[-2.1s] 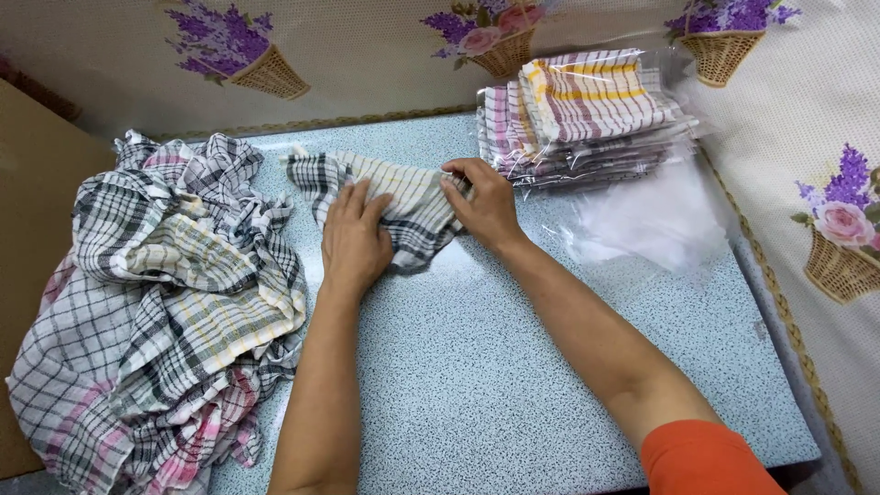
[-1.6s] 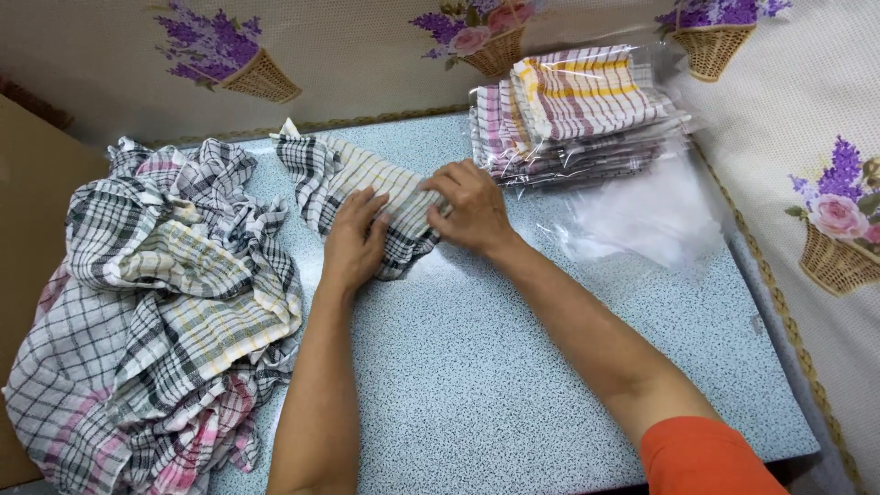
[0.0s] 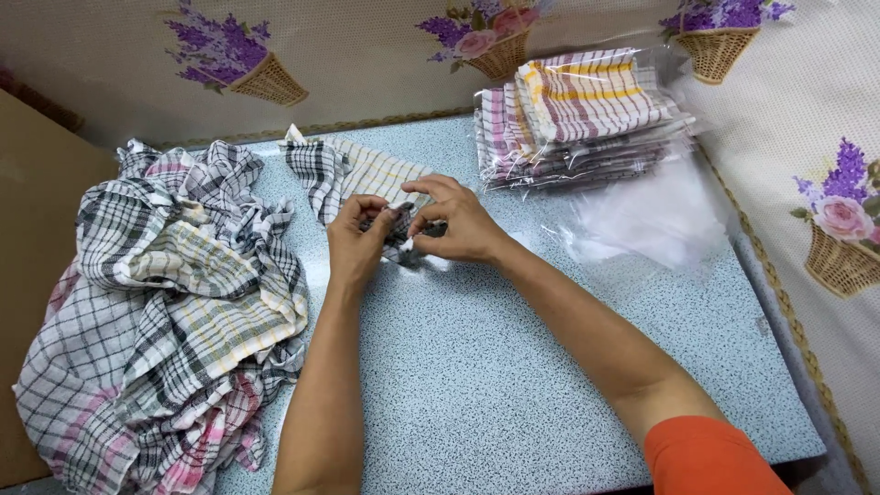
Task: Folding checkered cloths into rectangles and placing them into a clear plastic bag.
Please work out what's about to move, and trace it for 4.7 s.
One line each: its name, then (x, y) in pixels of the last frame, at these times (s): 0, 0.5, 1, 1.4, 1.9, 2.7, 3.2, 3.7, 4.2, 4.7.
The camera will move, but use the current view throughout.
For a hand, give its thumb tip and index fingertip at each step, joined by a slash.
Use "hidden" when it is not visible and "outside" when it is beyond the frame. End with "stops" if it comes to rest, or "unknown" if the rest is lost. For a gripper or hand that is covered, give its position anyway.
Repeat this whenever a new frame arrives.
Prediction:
black, white and yellow checkered cloth: (369, 188) (368, 184) (369, 188) (371, 193) (404, 240) (417, 286) (421, 301) (421, 298) (422, 304) (424, 305)
left hand: (391, 214)/(387, 203) (415, 225)/(398, 213) (403, 226)/(402, 219) (400, 226)/(397, 218) (406, 231)/(381, 203) (368, 223)/(342, 193) (364, 232)/(358, 203) (359, 223)/(366, 194) (396, 222)/(375, 199) (382, 235)/(383, 204)
right hand: (417, 240)/(414, 238) (427, 194)/(420, 185) (422, 214)/(410, 194) (434, 218)/(413, 198) (429, 304)/(423, 298) (424, 248)/(406, 212) (431, 222)/(417, 200) (434, 227)/(431, 211) (432, 224)/(419, 215) (430, 213)/(418, 208)

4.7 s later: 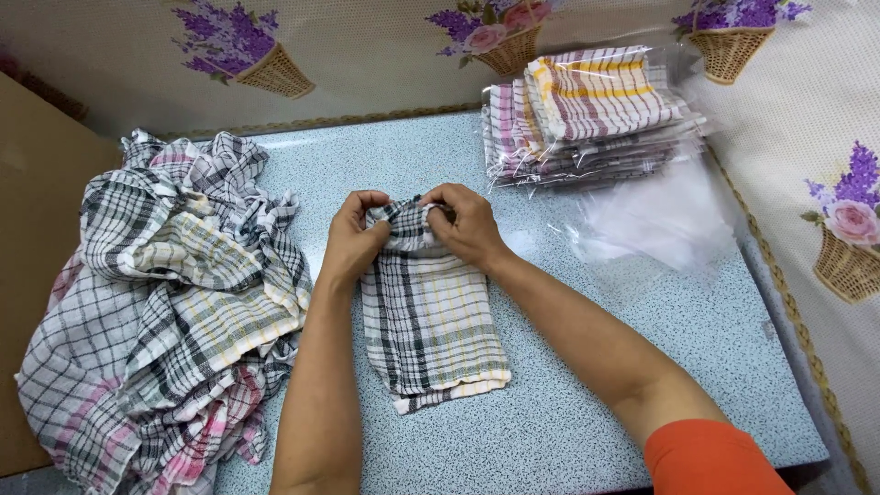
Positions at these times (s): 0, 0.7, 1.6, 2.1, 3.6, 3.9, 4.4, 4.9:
black, white and yellow checkered cloth: (428, 302) (429, 301) (433, 301) (435, 301) (395, 198) (386, 202) (382, 196) (374, 193)
left hand: (387, 231)/(388, 201) (380, 205)/(387, 192) (444, 238)/(415, 197) (419, 214)/(419, 230) (421, 218)/(388, 198) (374, 229)/(367, 202) (398, 217)/(370, 192) (393, 224)/(399, 213)
right hand: (435, 210)/(424, 205) (416, 210)/(426, 220) (436, 192)/(440, 206) (414, 216)/(421, 195) (469, 177)/(461, 142) (461, 184)/(456, 145) (466, 182)/(461, 174) (479, 184)/(451, 158)

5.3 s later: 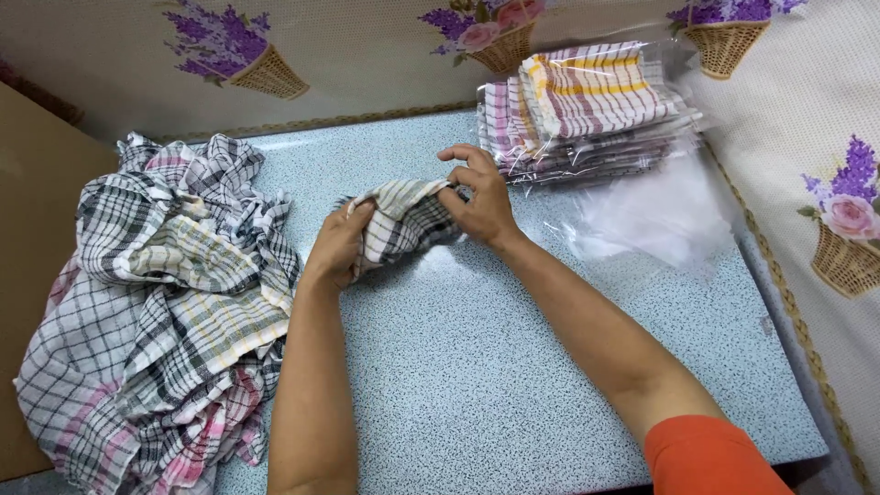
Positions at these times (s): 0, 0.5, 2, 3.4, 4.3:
black, white and yellow checkered cloth: (401, 220) (388, 208) (371, 204) (367, 173) (399, 234)
left hand: (368, 209)/(380, 207) (316, 196)/(285, 173) (325, 216)/(336, 203) (398, 219)/(387, 196) (383, 224)/(365, 189)
right hand: (445, 187)/(448, 191) (458, 169)/(451, 164) (425, 219)/(431, 195) (427, 200)/(420, 186) (402, 238)/(402, 196)

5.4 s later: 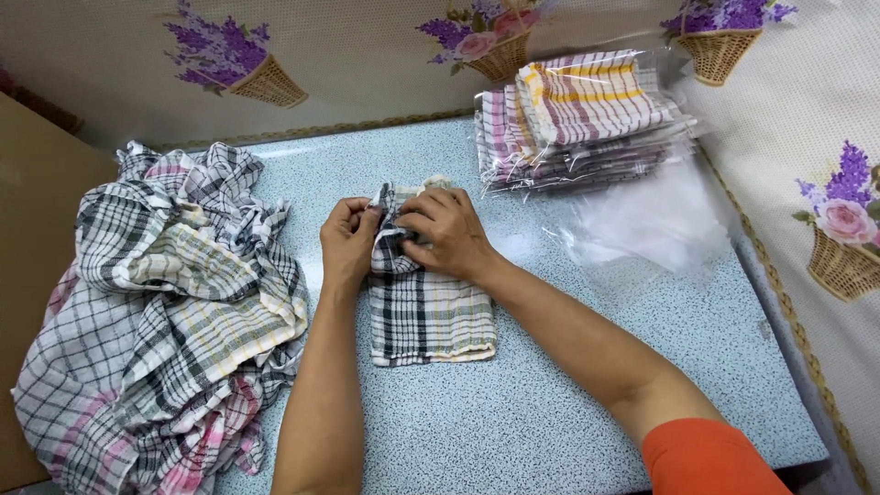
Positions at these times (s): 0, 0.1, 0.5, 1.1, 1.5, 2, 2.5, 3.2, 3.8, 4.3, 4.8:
black, white and yellow checkered cloth: (426, 278) (426, 279) (426, 282) (425, 282) (426, 283) (422, 280) (410, 275) (416, 255) (413, 236) (405, 220) (377, 199)
left hand: (377, 210)/(375, 205) (371, 203)/(371, 202) (382, 213)/(380, 205) (390, 209)/(384, 204) (394, 213)/(406, 213) (364, 194)/(374, 206) (336, 202)/(335, 210) (344, 216)/(343, 180) (421, 239)/(392, 201) (397, 222)/(380, 194) (393, 222)/(366, 197)
right hand: (403, 238)/(402, 225) (411, 235)/(407, 230) (404, 228)/(410, 212) (422, 216)/(410, 203) (408, 209)/(406, 205) (405, 239)/(428, 234) (438, 202)/(434, 193) (424, 210)/(437, 147) (430, 199)/(442, 136) (394, 251)/(408, 196) (393, 265)/(398, 208)

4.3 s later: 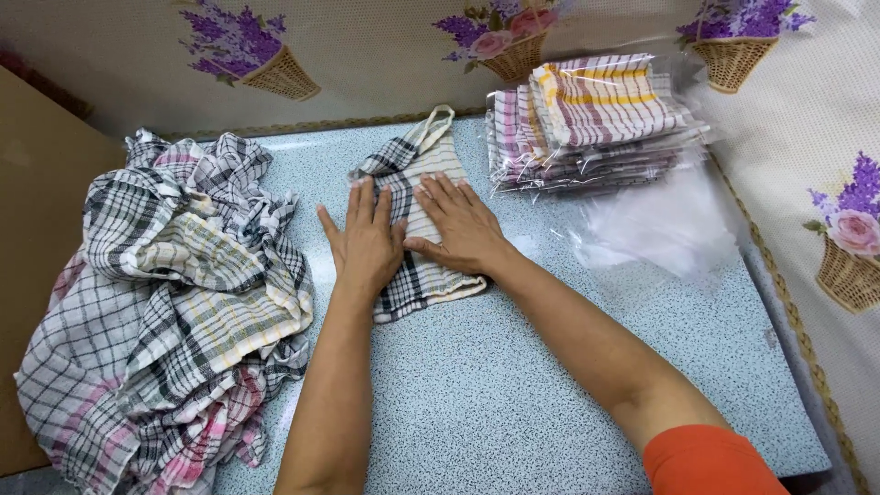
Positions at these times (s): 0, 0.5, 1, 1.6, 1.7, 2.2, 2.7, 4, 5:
black, white and yellow checkered cloth: (413, 217) (385, 195) (392, 183) (391, 165) (391, 165) (390, 166) (394, 176) (406, 185) (407, 215)
left hand: (404, 219)/(388, 190) (401, 219)/(374, 192) (415, 248)/(400, 232) (387, 229)/(385, 208) (380, 227)/(381, 211) (376, 219)/(374, 203) (364, 209)/(360, 205) (378, 210)/(369, 211) (412, 214)/(367, 186)
right hand: (401, 248)/(416, 193) (399, 261)/(406, 205) (414, 256)/(421, 187) (428, 201)/(437, 193) (430, 218)/(438, 196) (441, 202)/(436, 189) (444, 197)/(445, 173) (399, 253)/(402, 233) (460, 193)/(457, 191)

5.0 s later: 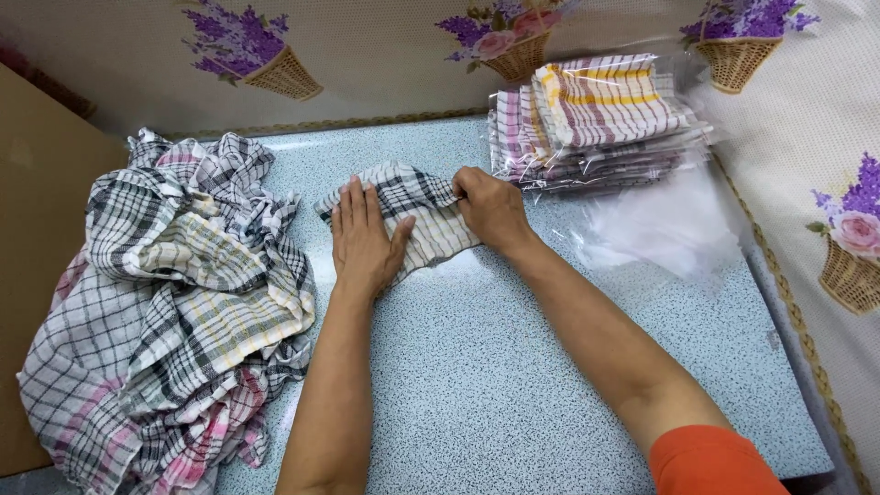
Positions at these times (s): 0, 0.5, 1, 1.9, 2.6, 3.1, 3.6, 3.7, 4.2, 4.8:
black, white and yellow checkered cloth: (410, 217) (421, 215) (424, 218) (423, 215) (394, 218) (389, 216) (379, 221) (379, 222) (379, 219) (414, 203)
left hand: (415, 216)/(371, 188) (432, 229)/(378, 192) (433, 227)/(396, 193) (432, 229)/(381, 192) (391, 244)/(361, 190) (362, 208)/(355, 193) (331, 222)/(303, 186) (328, 221)/(306, 187) (389, 204)/(395, 183) (378, 223)/(366, 215)
right hand: (463, 195)/(460, 193) (484, 156)/(483, 148) (477, 182)/(480, 178) (470, 173)/(482, 150) (393, 283)/(393, 230) (389, 262)/(380, 247) (393, 273)/(388, 270) (393, 268)/(389, 265) (386, 291)/(389, 275) (457, 170)/(455, 159)

